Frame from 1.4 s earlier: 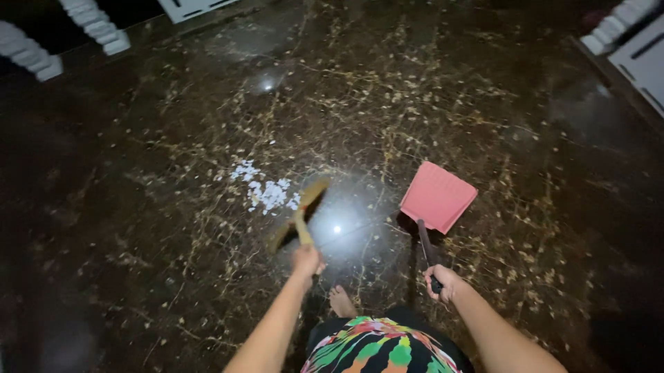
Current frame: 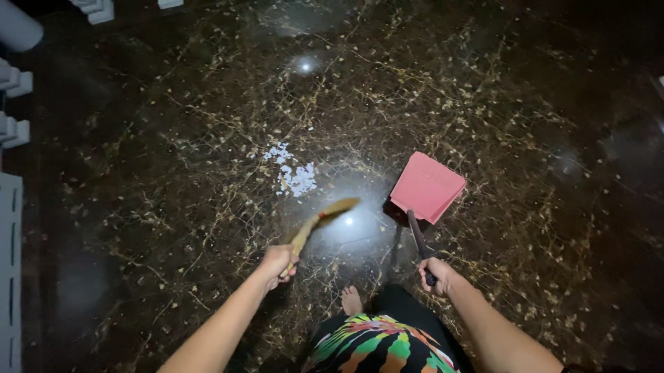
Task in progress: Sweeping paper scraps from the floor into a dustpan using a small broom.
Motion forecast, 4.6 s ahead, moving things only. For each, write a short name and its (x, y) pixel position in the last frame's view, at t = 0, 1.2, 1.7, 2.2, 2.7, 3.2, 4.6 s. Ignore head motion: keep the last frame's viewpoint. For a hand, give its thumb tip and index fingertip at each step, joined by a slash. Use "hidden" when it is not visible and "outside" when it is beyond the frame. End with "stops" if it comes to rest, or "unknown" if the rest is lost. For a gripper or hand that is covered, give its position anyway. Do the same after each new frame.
small yellow straw broom: (314, 221) (249, 149) (138, 192) (152, 191) (235, 133) (255, 123) (245, 112)
pink dustpan with black handle: (425, 193) (387, 151) (361, 149) (340, 155) (357, 164) (369, 179) (344, 162)
pile of white paper scraps: (295, 174) (285, 162) (273, 162) stops
left hand: (293, 255)/(298, 253) (213, 204)/(214, 195) (115, 204)/(121, 202) (155, 179)/(152, 182) (243, 150)/(244, 150) (253, 146)/(256, 148) (205, 149)/(213, 136)
right hand: (421, 265)/(421, 268) (397, 216)/(400, 218) (364, 214)/(365, 214) (336, 220)/(335, 222) (339, 237)/(337, 239) (342, 251)/(337, 252) (328, 230)/(326, 233)

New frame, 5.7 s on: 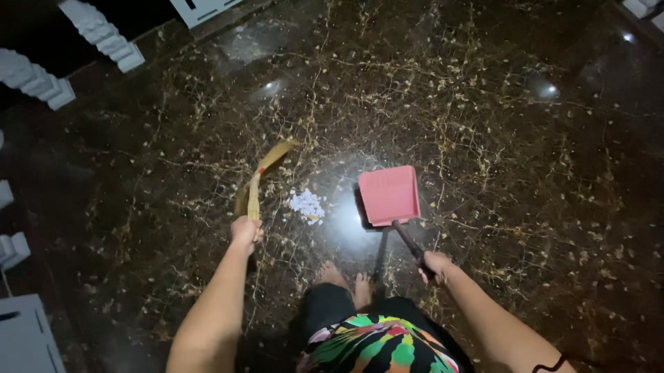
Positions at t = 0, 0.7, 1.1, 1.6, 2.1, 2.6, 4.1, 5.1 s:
small yellow straw broom: (256, 178) (253, 210) (228, 219) (245, 220) (296, 224) (299, 233) (271, 219) (266, 201)
pink dustpan with black handle: (390, 200) (378, 216) (351, 223) (341, 233) (340, 229) (343, 235) (372, 211) (376, 218)
pile of white paper scraps: (307, 205) (307, 205) (307, 205) (307, 205) (323, 212) (349, 237) (374, 208) (378, 217)
left hand: (261, 220)/(258, 221) (220, 267)/(222, 262) (232, 249)/(233, 248) (258, 247)/(259, 246) (288, 273)/(289, 272) (248, 279)/(255, 272) (245, 308)/(240, 285) (255, 267)/(253, 255)
right hand: (421, 258)/(419, 263) (410, 246)/(405, 243) (380, 228)/(376, 233) (364, 221)/(359, 228) (365, 223)/(364, 232) (375, 234)/(373, 246) (391, 296)/(392, 295) (402, 295)/(403, 296)

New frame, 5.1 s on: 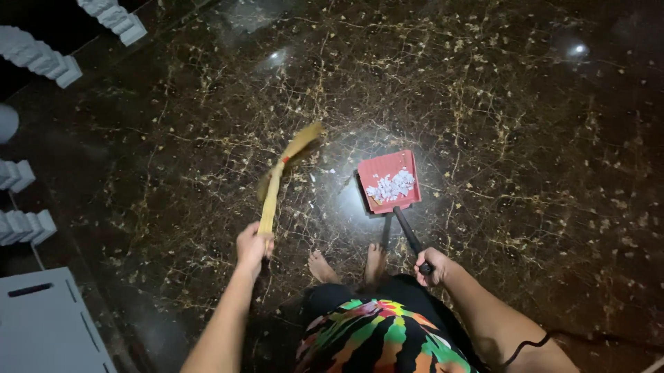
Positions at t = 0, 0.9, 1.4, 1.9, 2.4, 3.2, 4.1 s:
small yellow straw broom: (278, 170) (299, 185) (301, 209) (258, 232) (262, 245) (315, 261) (285, 239)
pink dustpan with black handle: (390, 186) (408, 207) (392, 216) (390, 229) (378, 238) (383, 239) (394, 248)
pile of white paper scraps: (391, 186) (410, 207) (395, 217) (396, 228) (382, 236) (386, 238) (395, 248)
left hand: (270, 235)/(267, 224) (272, 251)/(274, 236) (291, 281)/(285, 260) (248, 318)/(239, 302) (275, 278)/(280, 277) (292, 323)/(293, 316) (267, 297)/(272, 293)
right hand: (417, 262)/(418, 263) (435, 263)/(437, 267) (435, 245)/(434, 248) (420, 220)/(415, 228) (416, 228)/(413, 230) (417, 236)/(414, 239) (433, 237)/(430, 245)

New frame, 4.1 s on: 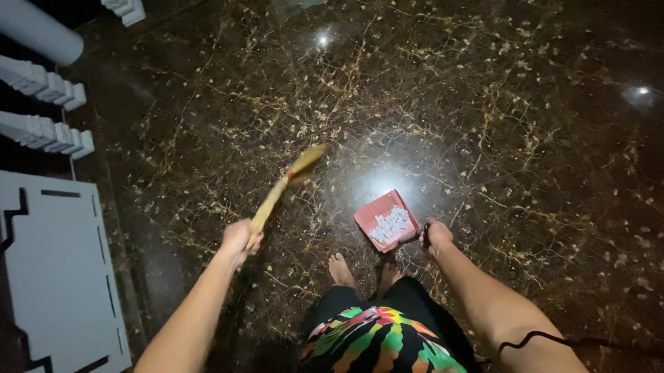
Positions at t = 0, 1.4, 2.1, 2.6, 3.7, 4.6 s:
small yellow straw broom: (284, 180) (337, 214) (348, 218) (338, 211) (356, 235) (331, 223)
pink dustpan with black handle: (388, 222) (398, 217) (411, 231) (414, 232) (426, 246) (409, 214)
pile of white paper scraps: (390, 225) (399, 219) (413, 234) (416, 234) (428, 248) (411, 212)
left hand: (256, 228)/(261, 226) (305, 269)/(308, 256) (331, 279)/(326, 259) (291, 289)/(293, 274) (322, 290)/(321, 272) (311, 281)/(313, 275)
right hand: (428, 218)/(424, 225) (434, 235)/(426, 241) (444, 239)/(438, 245) (447, 271)/(443, 278) (459, 251)/(450, 258) (446, 308)/(443, 307)

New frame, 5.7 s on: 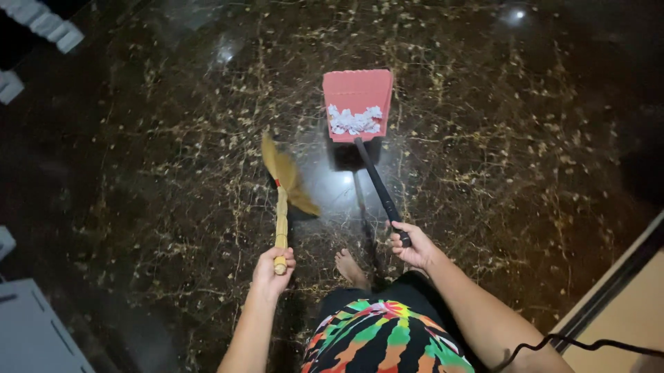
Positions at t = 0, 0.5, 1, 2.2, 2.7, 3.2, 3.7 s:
small yellow straw broom: (282, 194) (403, 203) (390, 206) (459, 112) (514, 116) (606, 125) outside
pink dustpan with black handle: (357, 112) (470, 141) (513, 168) (575, 77) (619, 76) outside outside
pile of white paper scraps: (355, 121) (461, 147) (509, 173) (570, 87) (611, 84) outside outside
left hand: (284, 251)/(286, 247) (368, 261)/(368, 256) (398, 237)/(396, 235) (489, 173)/(467, 154) (541, 177)/(520, 157) (631, 189)/(602, 168) outside
right hand: (394, 223)/(388, 224) (449, 240)/(446, 239) (495, 260)/(495, 264) (559, 193)/(561, 195) (600, 183)/(601, 188) outside outside

